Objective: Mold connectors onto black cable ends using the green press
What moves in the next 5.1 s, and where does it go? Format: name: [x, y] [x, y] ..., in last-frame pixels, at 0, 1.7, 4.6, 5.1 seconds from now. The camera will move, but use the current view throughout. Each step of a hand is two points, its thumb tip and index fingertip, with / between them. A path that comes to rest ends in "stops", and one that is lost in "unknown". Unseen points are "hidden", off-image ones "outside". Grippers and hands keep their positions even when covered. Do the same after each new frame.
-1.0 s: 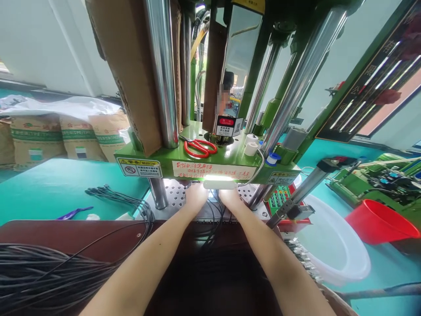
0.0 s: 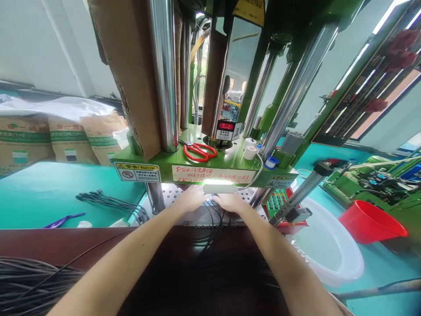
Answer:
small bunch of black cables: [214, 219] [211, 227] [214, 238] [214, 238]
left hand: [209, 194]/[210, 192] [184, 274]/[191, 262] unknown
right hand: [214, 197]/[215, 194] [203, 191]/[204, 187] outside/[286, 315] outside/[288, 309]

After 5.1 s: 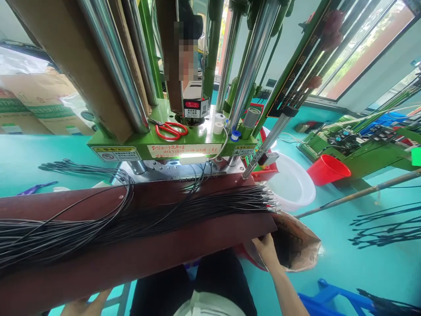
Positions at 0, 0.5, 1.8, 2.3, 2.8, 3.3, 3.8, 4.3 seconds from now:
metal connector holder bar: [214, 176] [214, 176] hidden hidden hidden hidden [215, 176] [222, 192]
small bunch of black cables: hidden hidden [223, 200] [226, 193] [237, 266] [232, 257] [205, 228] [204, 231]
left hand: [111, 269]/[104, 268] [179, 276]/[186, 254] [221, 200]/[216, 202] [220, 203]/[216, 200] outside/[218, 299] [245, 244]/[244, 256] [220, 210]/[219, 214] [216, 209]/[217, 215]
right hand: [251, 232]/[256, 223] [256, 238]/[255, 223] [250, 261]/[243, 249] [252, 234]/[246, 200] [243, 249]/[226, 251] [239, 215]/[220, 203] [221, 181]/[213, 173] [239, 207]/[237, 208]

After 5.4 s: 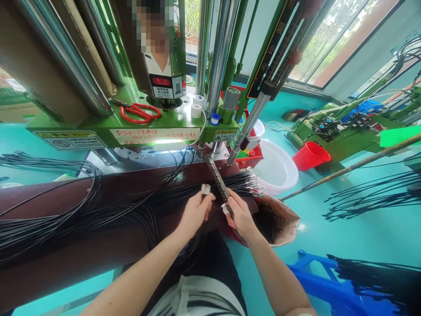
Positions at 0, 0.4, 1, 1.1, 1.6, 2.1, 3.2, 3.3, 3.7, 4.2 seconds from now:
metal connector holder bar: [218, 180] [217, 179] [214, 181] [215, 180] [213, 183] [214, 184] [210, 190] [210, 189] [209, 190] [206, 191]
left hand: [214, 193]/[213, 201] [223, 198]/[217, 204] [210, 192]/[208, 196] [211, 192]/[207, 198] [215, 194]/[211, 204] [206, 187]/[203, 196] [204, 189]/[192, 205] [203, 189]/[191, 206] [200, 186]/[196, 201] [194, 186]/[187, 201]
right hand: [228, 196]/[223, 188] [229, 198]/[224, 188] [225, 200]/[220, 191] [227, 200]/[222, 190] [224, 203]/[220, 191] [226, 200]/[221, 192] [226, 205]/[218, 196] [226, 205]/[217, 197] stops

